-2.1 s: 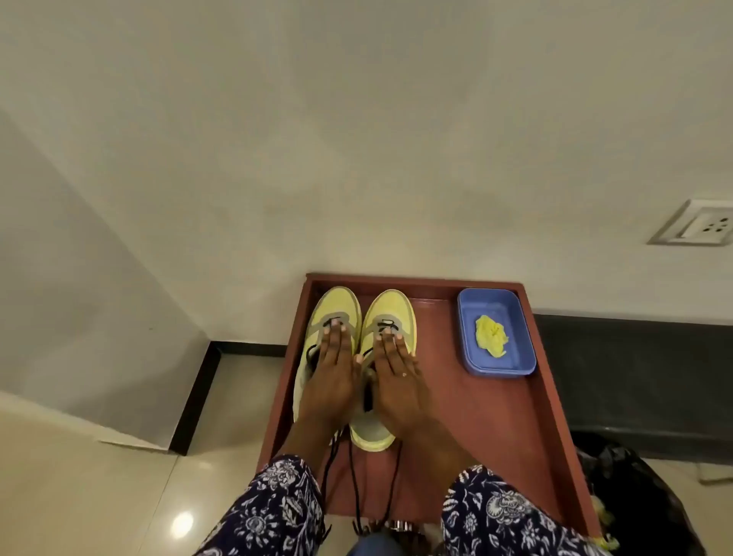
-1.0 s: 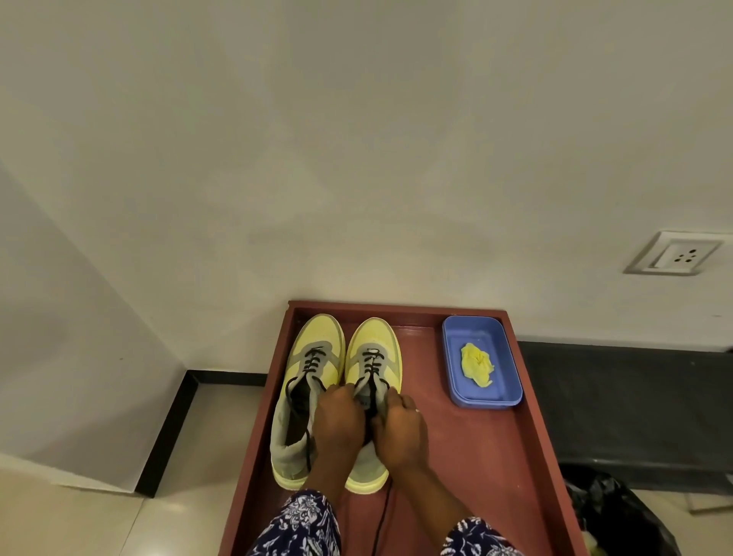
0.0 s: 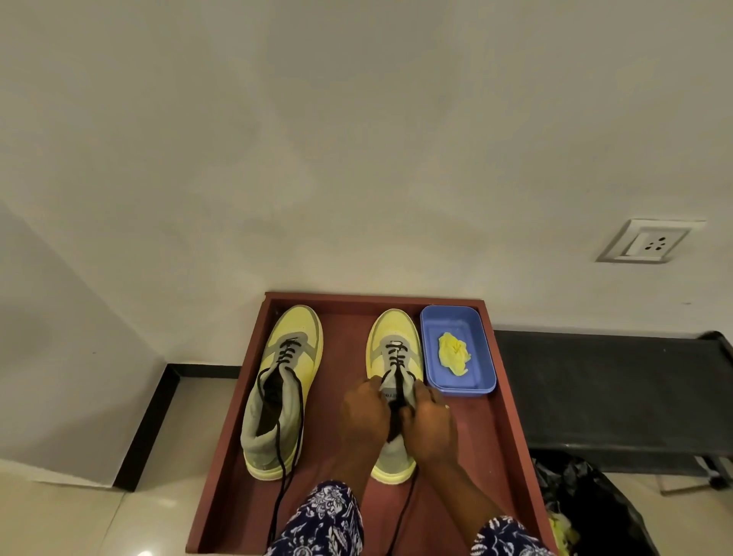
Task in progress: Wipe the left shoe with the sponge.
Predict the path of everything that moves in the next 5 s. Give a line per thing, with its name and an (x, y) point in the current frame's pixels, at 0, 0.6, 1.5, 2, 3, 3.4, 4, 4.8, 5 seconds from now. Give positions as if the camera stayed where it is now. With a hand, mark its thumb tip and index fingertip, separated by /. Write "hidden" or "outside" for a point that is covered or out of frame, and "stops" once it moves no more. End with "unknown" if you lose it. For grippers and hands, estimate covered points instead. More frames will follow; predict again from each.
yellow and grey sneaker: (282, 389) (282, 388) (293, 393) (306, 398) stops
yellow sponge: (454, 353) (454, 353) (454, 353) (454, 353) (454, 353) (451, 349) (447, 335) (369, 400) (366, 403)
left hand: (377, 384)/(380, 375) (283, 362)/(276, 349) (277, 398)/(281, 404) (278, 424)/(279, 433) (397, 350)/(405, 328) (436, 347)/(439, 334) (425, 339)/(432, 328) (319, 407)/(322, 393) (341, 429)/(342, 398)
right hand: (406, 401)/(413, 380) (327, 377)/(337, 364) (311, 412)/(317, 420) (327, 418)/(335, 426) (422, 342)/(418, 339) (452, 347)/(454, 349) (461, 341)/(461, 355) (368, 414)/(375, 412) (367, 416)/(372, 410)

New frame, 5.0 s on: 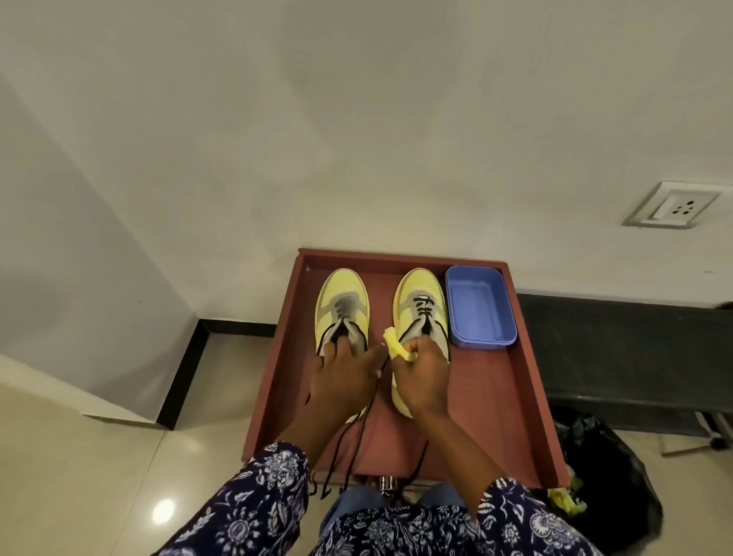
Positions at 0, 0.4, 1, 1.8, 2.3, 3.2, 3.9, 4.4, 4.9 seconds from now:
yellow sponge: (397, 346) (402, 339) (372, 355) (360, 364) (347, 394) (338, 402) (353, 393) (367, 357) (357, 385)
left hand: (376, 365)/(376, 340) (369, 360)/(363, 344) (335, 371)/(337, 368) (333, 374)/(334, 364) (331, 372)/(332, 360) (329, 374)/(329, 360) (328, 377)/(329, 361) (327, 380)/(331, 362) (327, 394)/(325, 373)
right hand: (400, 355)/(405, 350) (404, 346)/(408, 332) (377, 365)/(374, 350) (357, 380)/(359, 360) (344, 400)/(340, 392) (317, 403)/(326, 401) (345, 402)/(350, 387) (363, 371)/(363, 356) (350, 395)/(346, 381)

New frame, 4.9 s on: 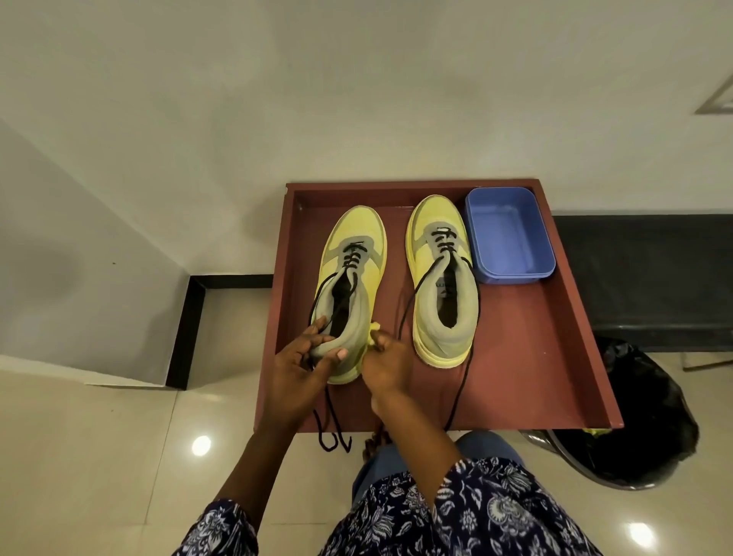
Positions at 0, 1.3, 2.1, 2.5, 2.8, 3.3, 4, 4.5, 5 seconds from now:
yellow and grey sneaker: (348, 292) (344, 288) (345, 290) (344, 299) (346, 299) (346, 300) (345, 301) (344, 319) (340, 324)
yellow sponge: (372, 336) (362, 272) (373, 309) (377, 294) (369, 341) (374, 312) (375, 284) (378, 308) (372, 261)
left hand: (342, 354)/(337, 330) (338, 351)/(342, 330) (334, 356)/(336, 334) (331, 366)/(334, 346) (327, 320)/(323, 297) (340, 300)/(349, 286) (335, 304)/(350, 288) (333, 324)/(348, 313) (330, 329)/(345, 320)
right hand: (366, 349)/(360, 333) (371, 280)/(363, 263) (371, 325)/(367, 305) (374, 316)/(373, 293) (367, 356)/(368, 331) (371, 326)/(370, 306) (375, 303)/(372, 278) (377, 322)/(377, 299) (371, 275)/(372, 253)

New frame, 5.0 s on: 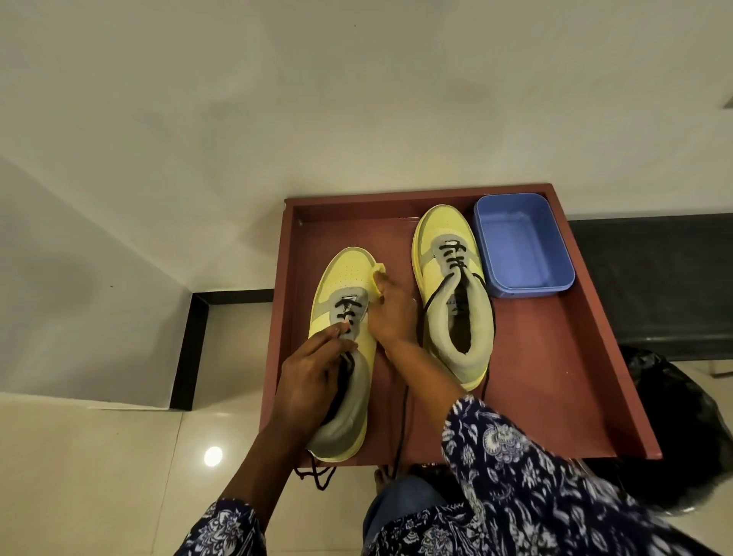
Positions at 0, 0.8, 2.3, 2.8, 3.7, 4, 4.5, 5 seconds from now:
yellow and grey sneaker: (345, 350) (344, 351) (344, 371) stops
yellow sponge: (377, 279) (370, 310) (365, 267) (382, 298) (354, 294) (345, 277) (332, 298) (320, 320)
left hand: (334, 355)/(350, 345) (329, 355)/(348, 344) (338, 372)/(353, 351) (332, 372)/(353, 349) (333, 367)/(352, 347) stops
right hand: (377, 294)/(377, 270) (382, 333)/(370, 306) (377, 284)/(363, 264) (378, 324)/(382, 293) (374, 306)/(348, 282) (361, 280)/(343, 265) (353, 287)/(328, 287) (335, 307)/(316, 309)

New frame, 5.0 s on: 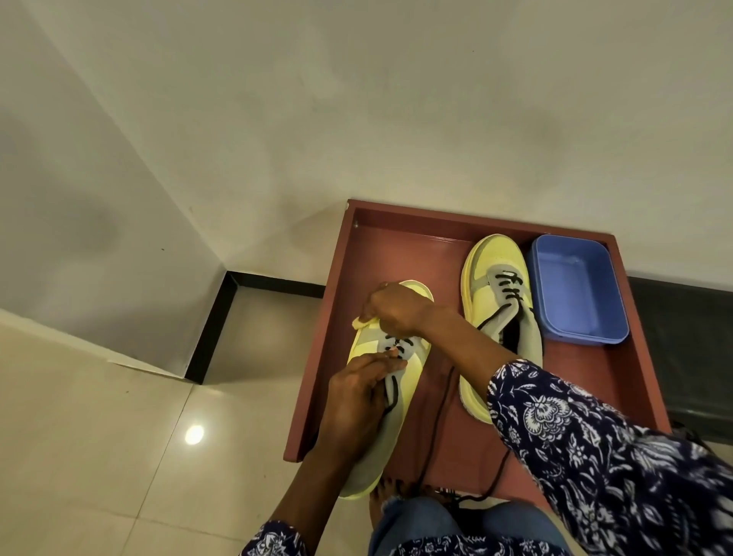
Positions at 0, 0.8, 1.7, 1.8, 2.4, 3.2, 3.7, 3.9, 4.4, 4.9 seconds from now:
yellow and grey sneaker: (386, 382) (388, 382) (390, 383) (391, 383) (389, 384) (396, 383) (402, 382) (405, 370) (366, 313) (397, 327)
yellow sponge: (363, 323) (350, 347) (357, 343) (368, 320) (432, 293) (418, 412) (458, 385) (498, 349) (535, 338) (465, 390)
left hand: (385, 368)/(400, 356) (382, 366)/(396, 358) (386, 368)/(397, 363) (386, 370)/(395, 366) (385, 369)/(392, 366) (389, 362)/(397, 358) (391, 340)/(405, 327) (398, 321)/(415, 312) (346, 283)/(375, 286) (369, 307)/(394, 311)
right hand: (382, 313)/(360, 311) (373, 333)/(354, 344) (374, 326)/(357, 330) (387, 311)/(366, 310) (433, 322)/(431, 293) (417, 434)/(408, 402) (473, 400)/(464, 360) (511, 366)/(505, 329) (550, 355)/(544, 318) (476, 413)/(462, 370)

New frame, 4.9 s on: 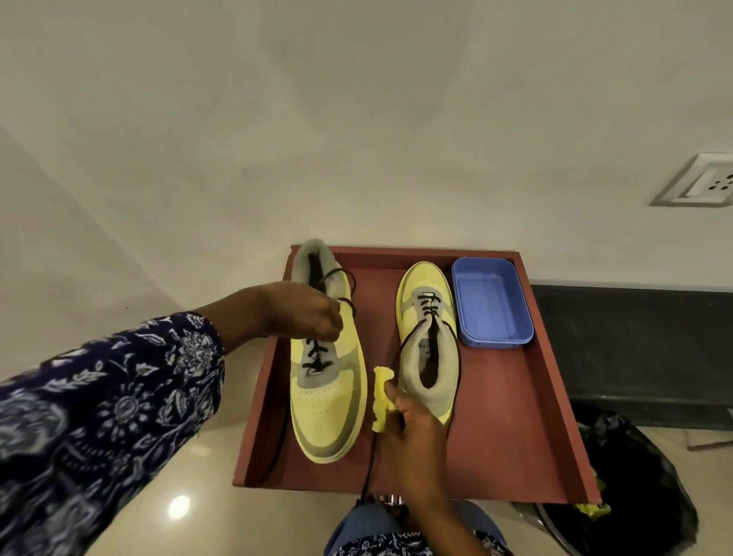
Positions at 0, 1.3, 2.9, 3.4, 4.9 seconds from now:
yellow and grey sneaker: (325, 350) (327, 357) (331, 356) (331, 357) (324, 371)
yellow sponge: (383, 397) (352, 352) (349, 437) (359, 342) (347, 364)
left hand: (300, 336)/(320, 336) (334, 349)/(318, 308) (332, 351)/(319, 310) (330, 356)/(318, 310) (330, 347)/(318, 321)
right hand: (392, 415)/(380, 380) (358, 369)/(350, 344) (332, 460)/(346, 433) (359, 361)/(359, 343) (340, 390)/(339, 361)

